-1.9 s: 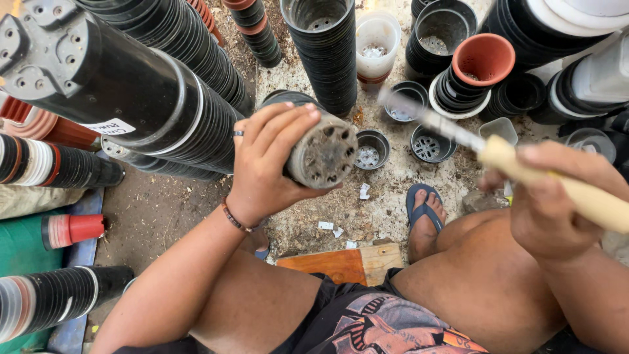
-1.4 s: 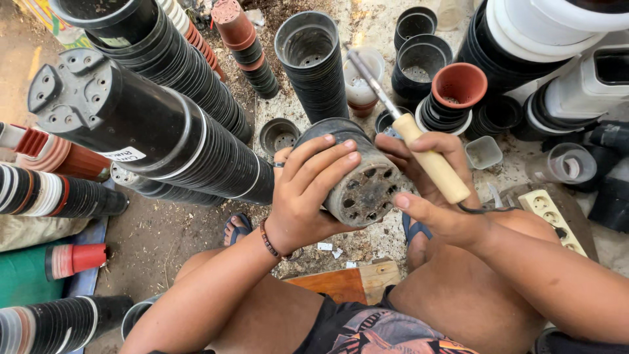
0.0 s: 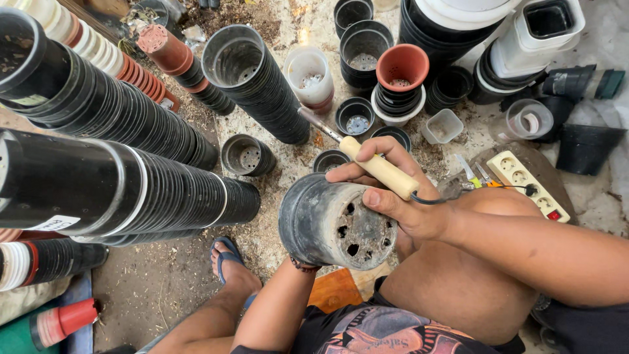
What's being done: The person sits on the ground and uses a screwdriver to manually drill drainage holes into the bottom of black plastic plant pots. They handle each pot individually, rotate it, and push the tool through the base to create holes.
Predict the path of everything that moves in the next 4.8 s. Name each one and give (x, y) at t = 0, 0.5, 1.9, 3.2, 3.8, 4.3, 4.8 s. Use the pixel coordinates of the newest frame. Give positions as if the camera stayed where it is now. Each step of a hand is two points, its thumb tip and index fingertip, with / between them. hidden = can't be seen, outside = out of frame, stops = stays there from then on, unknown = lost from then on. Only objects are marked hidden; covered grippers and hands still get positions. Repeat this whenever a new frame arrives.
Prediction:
dusty black plastic plant pot: (336, 221) (338, 225) (343, 212) (266, 180) (270, 179) (272, 177) (276, 177)
soldering iron with cream wooden handle: (357, 150) (355, 153) (361, 144) (428, 196) (408, 206) stops
left hand: (339, 196)/(355, 184) (342, 199)/(359, 186) (287, 205)/(292, 198) (308, 197)/(253, 172) (311, 195)/(252, 168) (313, 195)/(255, 167) (316, 197)/(258, 164)
right hand: (371, 194)/(362, 157) (370, 193)/(361, 160) (369, 184)/(366, 150) (472, 207)/(439, 198) (431, 221)/(413, 209) (436, 217)/(417, 207) (440, 220)/(417, 207)

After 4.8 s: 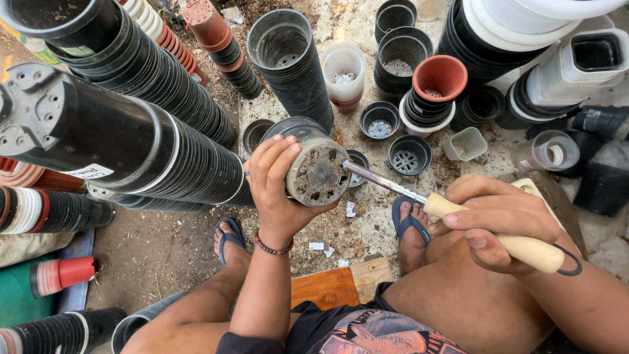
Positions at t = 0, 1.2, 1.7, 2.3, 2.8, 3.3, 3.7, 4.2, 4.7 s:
dusty black plastic plant pot: (309, 163) (309, 166) (306, 167) (312, 176) (314, 178) (307, 176) (297, 172) (297, 166) (300, 166)
soldering iron with cream wooden handle: (446, 210) (444, 215) (442, 225) (455, 193) (452, 176) (465, 186) (451, 207) (432, 219) (433, 217)
left hand: (341, 191)/(297, 147) (334, 194)/(302, 149) (328, 198)/(301, 149) (327, 214)/(302, 149) (321, 222)/(303, 147) (322, 217)/(299, 147) (315, 208)/(295, 152) (314, 200)/(295, 146) (317, 198)/(300, 145)
right hand: (473, 228)/(451, 213) (466, 239)/(447, 225) (462, 249)/(446, 234) (504, 204)/(474, 205) (503, 170)/(480, 178) (525, 191)/(491, 197) (492, 221)/(461, 215) (455, 241)/(437, 229) (458, 234)/(440, 224)

